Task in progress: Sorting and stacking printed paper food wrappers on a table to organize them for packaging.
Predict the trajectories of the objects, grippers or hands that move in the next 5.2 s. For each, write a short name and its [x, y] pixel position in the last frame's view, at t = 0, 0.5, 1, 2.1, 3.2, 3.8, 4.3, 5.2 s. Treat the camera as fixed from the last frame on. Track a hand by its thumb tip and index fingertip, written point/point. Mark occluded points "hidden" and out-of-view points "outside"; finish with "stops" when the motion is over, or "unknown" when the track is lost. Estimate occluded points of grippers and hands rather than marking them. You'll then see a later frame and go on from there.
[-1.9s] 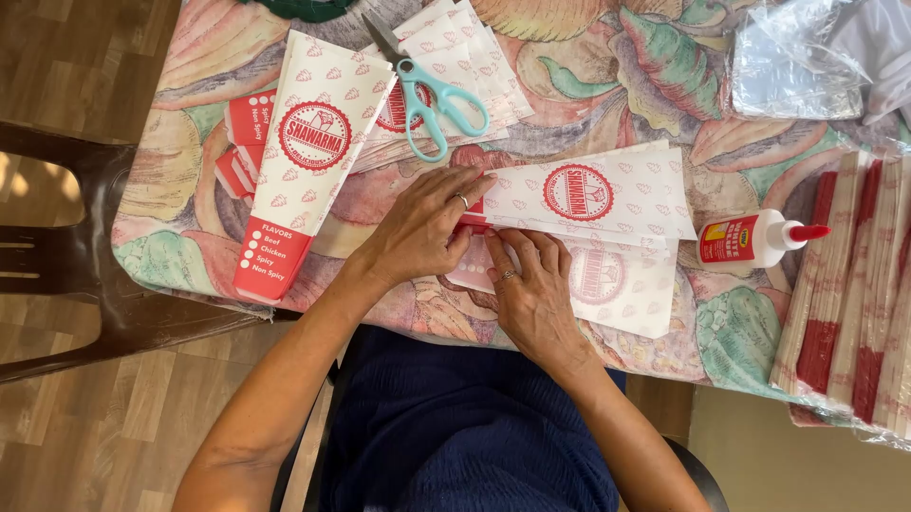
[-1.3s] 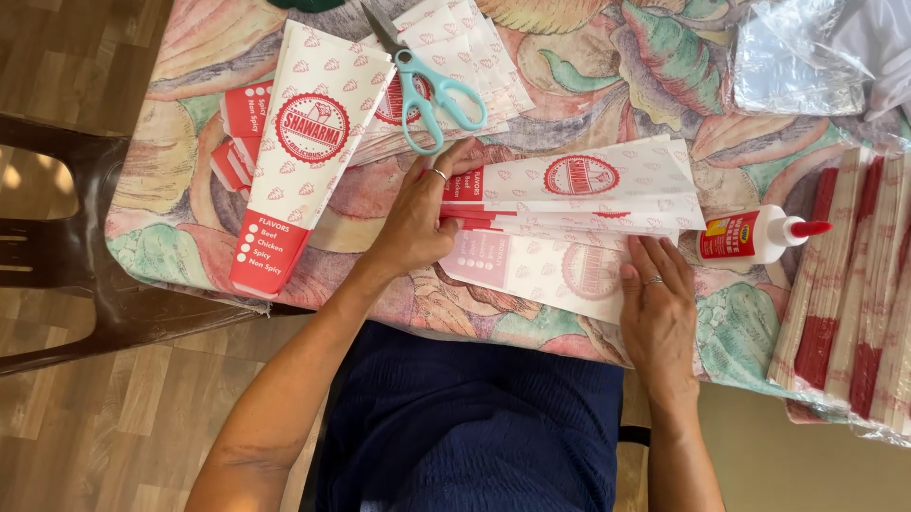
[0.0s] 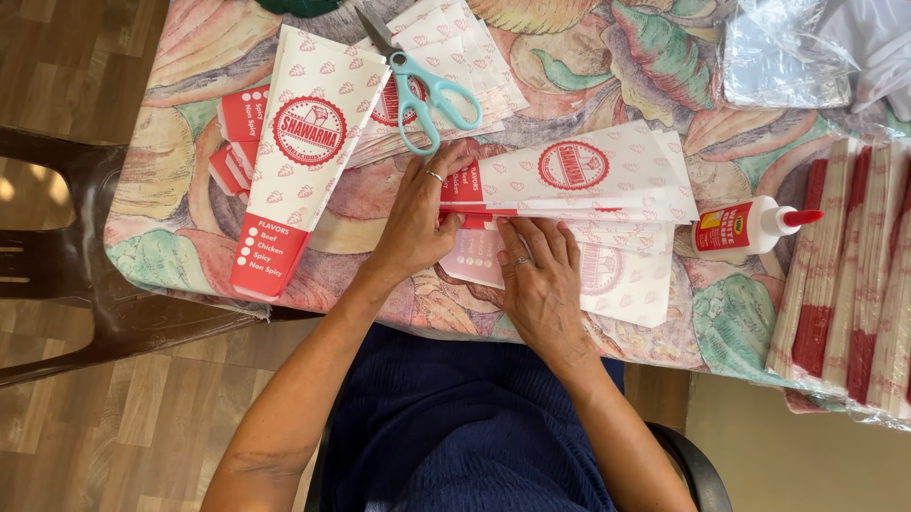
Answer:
stack of red and white shawarma wrappers: [567, 182] [565, 187] [565, 191] [571, 190] [566, 188] [556, 193] [548, 197] [545, 198]
left hand: [459, 218]/[463, 144] [456, 227]/[455, 141] [464, 235]/[472, 158] [482, 222]/[490, 190] [487, 213]/[471, 217] [477, 258]/[488, 224] [433, 238]/[418, 222] [487, 231]/[504, 182]
right hand: [504, 252]/[500, 219] [645, 253]/[663, 231] [523, 254]/[517, 230] [501, 258]/[498, 235] [499, 260]/[496, 228] [500, 260]/[500, 223] [613, 253]/[633, 229] [591, 253]/[564, 159]

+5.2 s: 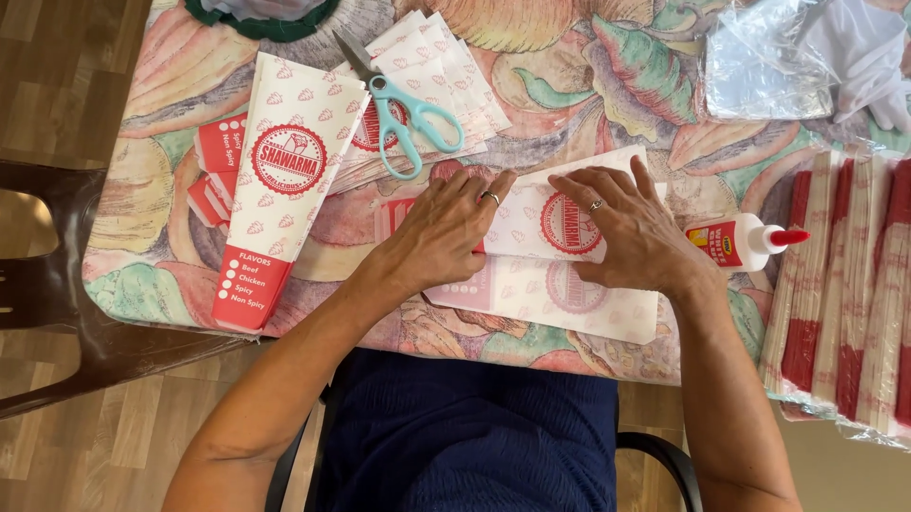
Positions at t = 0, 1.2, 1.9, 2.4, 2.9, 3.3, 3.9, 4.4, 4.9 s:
stack of red and white shawarma wrappers: [534, 218] [512, 233] stops
bunch of folded shawarma wrappers: [279, 188] [279, 188] [335, 196] [444, 274] [187, 272] [413, 289] [305, 295] [411, 295] [328, 305]
left hand: [476, 252]/[492, 202] [345, 209]/[269, 154] [298, 253]/[226, 165] [395, 334]/[376, 204] [146, 346]/[70, 217] [358, 340]/[347, 229] [264, 357]/[242, 248] [364, 358]/[347, 244] [286, 367]/[268, 264]
right hand: [582, 271]/[553, 178] [566, 239]/[593, 168] [594, 210]/[589, 156] [567, 238]/[566, 218] [654, 197]/[653, 195] [552, 261]/[560, 228] [644, 218]/[635, 207] [528, 285]/[540, 246] [625, 224]/[621, 227]

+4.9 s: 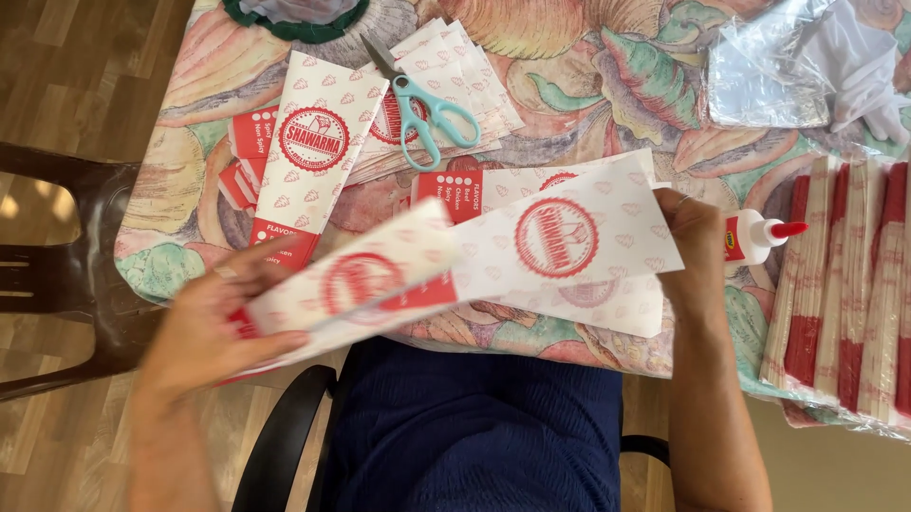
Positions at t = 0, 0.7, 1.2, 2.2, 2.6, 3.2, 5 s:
bunch of folded shawarma wrappers: [346, 289] [438, 290] [280, 291] [387, 304] [375, 307] [395, 295] hidden
left hand: [304, 345]/[291, 246] [391, 350]/[385, 241] [241, 360]/[208, 255] [332, 354]/[322, 253] [326, 363]/[315, 256] [341, 345]/[327, 245] [521, 215]/[516, 211]
right hand: [629, 220]/[625, 222] [553, 259]/[547, 246] [657, 220]/[638, 204] [615, 209]/[616, 204] [599, 251]/[582, 216] [531, 264]/[543, 229] unknown

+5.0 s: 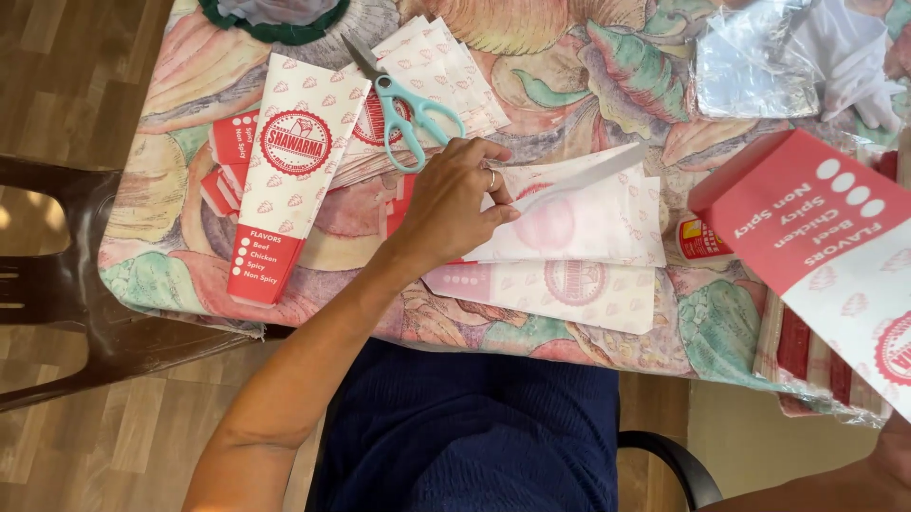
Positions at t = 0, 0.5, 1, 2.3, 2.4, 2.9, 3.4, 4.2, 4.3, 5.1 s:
stack of red and white shawarma wrappers: [541, 220] [541, 220] [541, 220] [541, 220] [541, 220] [541, 220] [541, 220] [521, 207] [520, 207] [513, 213]
bunch of folded shawarma wrappers: hidden [762, 268] [510, 267] [453, 240] [449, 245] [155, 191] [536, 190] [525, 209] [524, 209] hidden
single shawarma wrapper: hidden hidden hidden hidden [505, 223] [547, 196] hidden hidden hidden hidden
left hand: [508, 212]/[503, 208] [543, 273]/[531, 222] [446, 361]/[443, 196] [399, 304]/[396, 205] [400, 313]/[395, 210] [121, 297]/[58, 193] [509, 249]/[510, 149] [464, 258]/[503, 163] [461, 254]/[502, 165] [486, 238]/[491, 184]

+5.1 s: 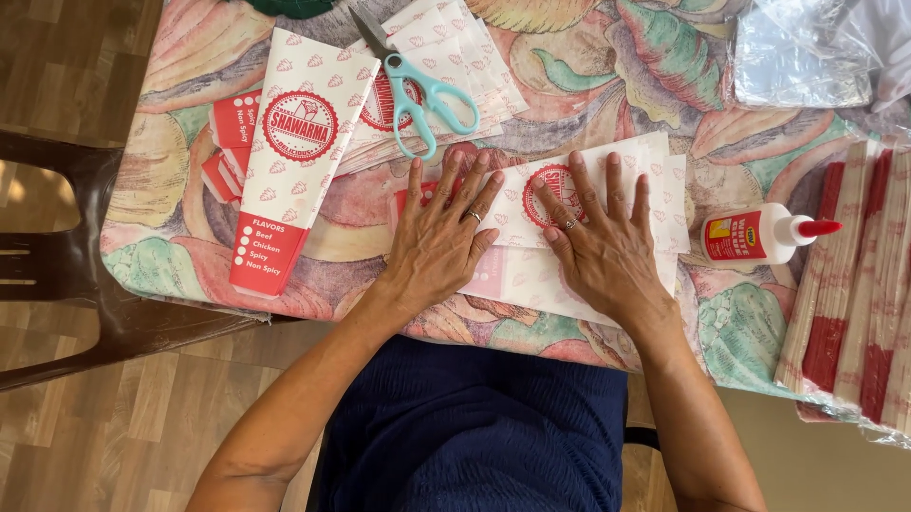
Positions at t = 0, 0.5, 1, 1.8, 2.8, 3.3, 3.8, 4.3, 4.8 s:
bunch of folded shawarma wrappers: [290, 156] [290, 156] [277, 157] [352, 202] [169, 272] [432, 306] [181, 286] [420, 316] [196, 297]
single shawarma wrapper: hidden hidden hidden hidden hidden hidden [549, 191] [528, 191] hidden
left hand: [497, 230]/[504, 172] [493, 235]/[497, 173] [340, 213]/[240, 153] [321, 270]/[295, 186] [131, 386]/[89, 286] [374, 365]/[379, 270] [157, 385]/[122, 295] [367, 370]/[369, 279] [168, 397]/[138, 310]
right hand: [548, 229]/[540, 178] [594, 221]/[614, 167] [604, 219]/[651, 160] [589, 166]/[575, 129] [698, 187]/[691, 163] [563, 252]/[562, 230] [685, 195]/[670, 181] [553, 255]/[556, 239] [676, 197]/[666, 180]

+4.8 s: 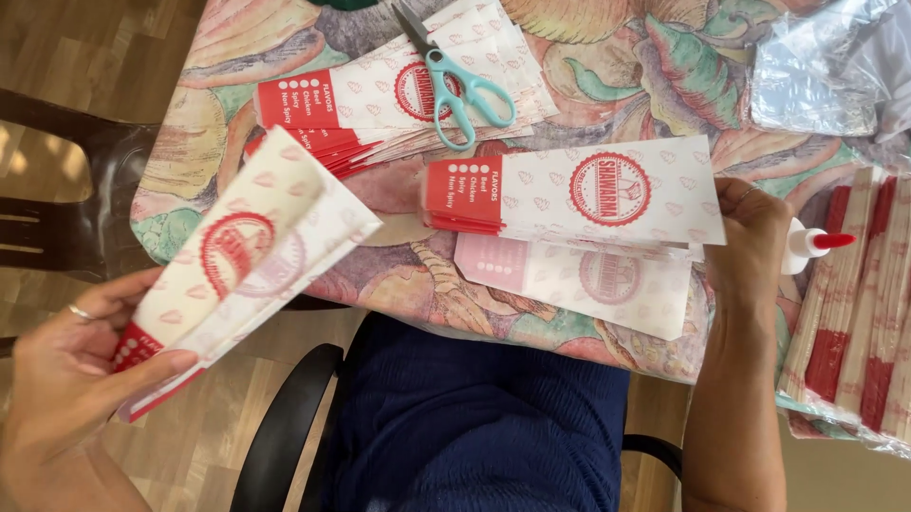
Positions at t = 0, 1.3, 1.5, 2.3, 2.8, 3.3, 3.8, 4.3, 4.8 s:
bunch of folded shawarma wrappers: [242, 263] [374, 286] [452, 292] [262, 282] [429, 289] [438, 295] [326, 282] [446, 293] [234, 203]
left hand: [197, 363]/[173, 276] [307, 367]/[296, 279] [380, 357]/[383, 275] [203, 382]/[176, 295] [363, 355]/[363, 273] [366, 360]/[368, 275] [261, 375]/[242, 286] [369, 350]/[374, 273] [187, 316]/[145, 231]
right hand: [695, 205]/[686, 189] [651, 218]/[647, 203] [553, 262]/[561, 251] [691, 209]/[687, 195] [605, 237]/[610, 213] [605, 240]/[592, 217] [712, 184]/[711, 165] [579, 246]/[581, 232] [714, 193]/[704, 174]

